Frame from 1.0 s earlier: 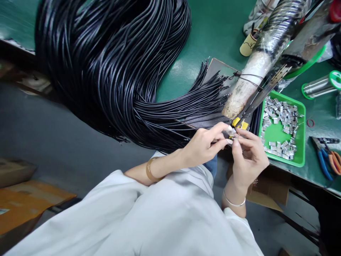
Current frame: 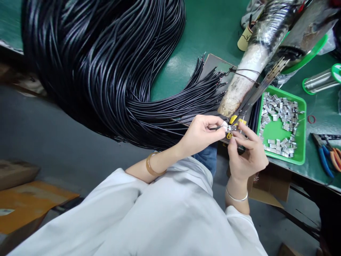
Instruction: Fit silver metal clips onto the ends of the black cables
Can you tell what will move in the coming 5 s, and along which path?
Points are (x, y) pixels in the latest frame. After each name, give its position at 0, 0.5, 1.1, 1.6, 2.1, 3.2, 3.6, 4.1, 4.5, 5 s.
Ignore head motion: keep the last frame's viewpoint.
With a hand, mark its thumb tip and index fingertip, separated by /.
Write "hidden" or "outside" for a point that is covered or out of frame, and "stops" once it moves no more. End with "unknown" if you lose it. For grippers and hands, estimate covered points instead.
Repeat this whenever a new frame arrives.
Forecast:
black cable: (213, 128) (214, 127) (214, 126) (214, 129) (216, 128) (215, 129) (215, 129) (214, 135) (231, 153) (211, 132)
silver metal clip: (232, 128) (232, 126) (233, 127) (233, 128) (234, 128) (234, 128) (234, 128) (236, 140) (240, 151) (231, 132)
left hand: (227, 130)/(227, 134) (229, 127)/(230, 131) (226, 129)/(228, 132) (228, 130)/(228, 134) (229, 129)/(229, 134) (229, 129)/(227, 135) (229, 129)/(229, 134) (233, 141)/(228, 146) (232, 155)/(231, 159) (229, 137)/(228, 136)
right hand: (229, 139)/(233, 139) (231, 135)/(234, 136) (233, 134)/(234, 136) (232, 134)/(235, 135) (234, 133)/(236, 136) (233, 134)/(235, 137) (234, 135)/(236, 137) (232, 143)/(236, 145) (242, 140)/(247, 144) (260, 141)/(268, 139)

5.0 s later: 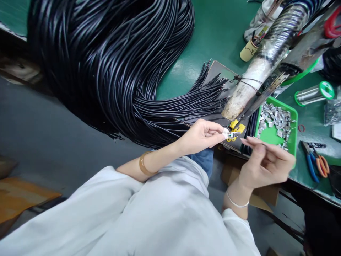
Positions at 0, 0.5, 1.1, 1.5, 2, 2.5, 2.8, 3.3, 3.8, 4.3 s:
black cable: (214, 134) (216, 129) (216, 131) (214, 145) (223, 167) hidden hidden hidden hidden hidden
black cable: hidden hidden hidden hidden hidden (208, 130) (216, 135) (225, 142) (215, 137) (214, 135)
silver metal clip: (233, 135) (234, 130) (233, 132) (226, 145) (231, 171) hidden hidden hidden hidden hidden
silver metal clip: hidden hidden hidden hidden hidden (279, 144) (232, 135) (233, 136) (231, 135) (240, 133)
left hand: (231, 139)/(229, 138) (231, 131)/(228, 136) (230, 133)/(228, 136) (228, 152)/(224, 148) (225, 172)/(227, 172) (225, 138)/(219, 136) (231, 143)/(228, 141) (229, 144)/(230, 145) (233, 144)/(227, 143) (229, 143)/(226, 143)
right hand: (259, 145)/(267, 143) (233, 136)/(236, 137) (232, 139)/(235, 140) unknown

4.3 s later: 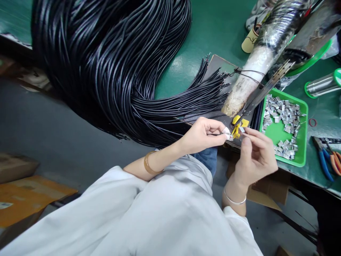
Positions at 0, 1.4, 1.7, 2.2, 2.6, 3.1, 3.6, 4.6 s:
black cable: (215, 133) (216, 126) (217, 127) (218, 125) (219, 126) (218, 128) (217, 137) (217, 128)
silver metal clip: (241, 130) (234, 126) (237, 128) (237, 126) (237, 127) (236, 129) (235, 140) (237, 127)
left hand: (230, 140)/(227, 141) (232, 130)/(233, 131) (231, 131)/(233, 132) (232, 130)/(235, 130) (229, 131)/(233, 130) (226, 134)/(230, 134) (230, 141)/(229, 145) (231, 128)/(230, 133)
right hand: (243, 139)/(244, 136) (231, 136)/(235, 140) (235, 135)/(238, 133) (234, 134)/(236, 131) (233, 131)/(238, 133) (234, 134)/(237, 137) (241, 135)/(243, 138) (235, 134)/(237, 134)

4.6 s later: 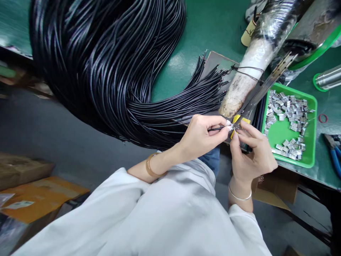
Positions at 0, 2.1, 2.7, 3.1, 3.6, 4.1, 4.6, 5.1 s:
black cable: (215, 129) (203, 131) (218, 171) hidden hidden hidden hidden hidden
black cable: hidden hidden hidden (210, 132) (213, 137) (223, 139) (211, 138) (210, 139)
silver metal clip: (235, 127) (215, 131) (226, 179) hidden hidden hidden hidden hidden
silver metal clip: hidden hidden hidden (285, 144) (232, 132) (231, 131) (243, 134) (238, 138)
left hand: (230, 129)/(229, 134) (213, 134)/(215, 132) (217, 175)/(218, 180) (227, 136)/(218, 142) (230, 142)/(229, 141) (227, 139)/(225, 142) (229, 143)/(226, 143) (229, 144)/(224, 143)
right hand: (234, 134)/(236, 136) (316, 162)/(331, 160) (277, 151)/(286, 149) (277, 143)/(290, 148) (235, 138)/(235, 137) (233, 139)/(233, 137) (252, 145)/(251, 142) (250, 147)/(249, 147)

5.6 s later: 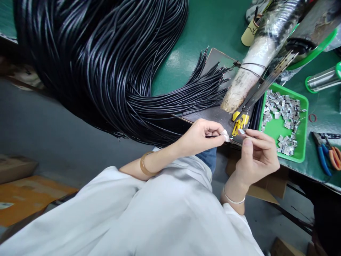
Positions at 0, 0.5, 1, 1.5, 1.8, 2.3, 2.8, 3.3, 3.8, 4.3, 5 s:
black cable: (213, 136) (213, 135) (214, 132) (214, 131) (213, 128) (214, 123) (216, 123) stops
silver metal clip: (242, 132) (232, 138) (234, 135) (234, 135) (232, 130) (233, 125) (235, 123) (237, 123) (235, 129) (236, 127) (236, 124)
left hand: (230, 140)/(225, 142) (229, 139)/(226, 140) (228, 138)/(226, 138) (227, 137)/(226, 138) (231, 134)/(227, 136) (229, 127)/(229, 132) (230, 128)/(231, 129) (232, 125)/(232, 127) (229, 130)/(228, 133) (228, 127)/(226, 133) (232, 126)/(230, 128)
right hand: (244, 138)/(246, 138) (235, 140)/(238, 138) (240, 139)/(245, 141) (240, 143)/(246, 144) (232, 139)/(238, 141) (231, 133)/(235, 135) (233, 130)/(235, 130) (233, 130)/(237, 130) (233, 134)/(235, 136) (266, 144)/(283, 140) (234, 134)/(237, 135)

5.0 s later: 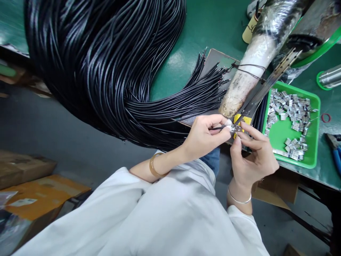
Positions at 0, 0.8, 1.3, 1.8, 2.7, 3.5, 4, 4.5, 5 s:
black cable: (216, 128) (216, 134) (216, 141) (215, 131) (215, 128) (211, 159) hidden hidden hidden
silver metal clip: (237, 129) (237, 137) (234, 143) (233, 130) (235, 127) hidden hidden hidden hidden
left hand: (232, 130)/(230, 132) (233, 139)/(227, 142) (233, 145)/(229, 148) (230, 132)/(230, 135) (230, 129)/(228, 134) (214, 161)/(212, 166) (207, 111)/(209, 111) (212, 138)/(215, 141) (227, 139)/(219, 137)
right hand: (234, 138)/(237, 141) (233, 141)/(235, 141) (242, 139)/(245, 139) (233, 140)/(237, 141) (234, 138)/(236, 139) unknown

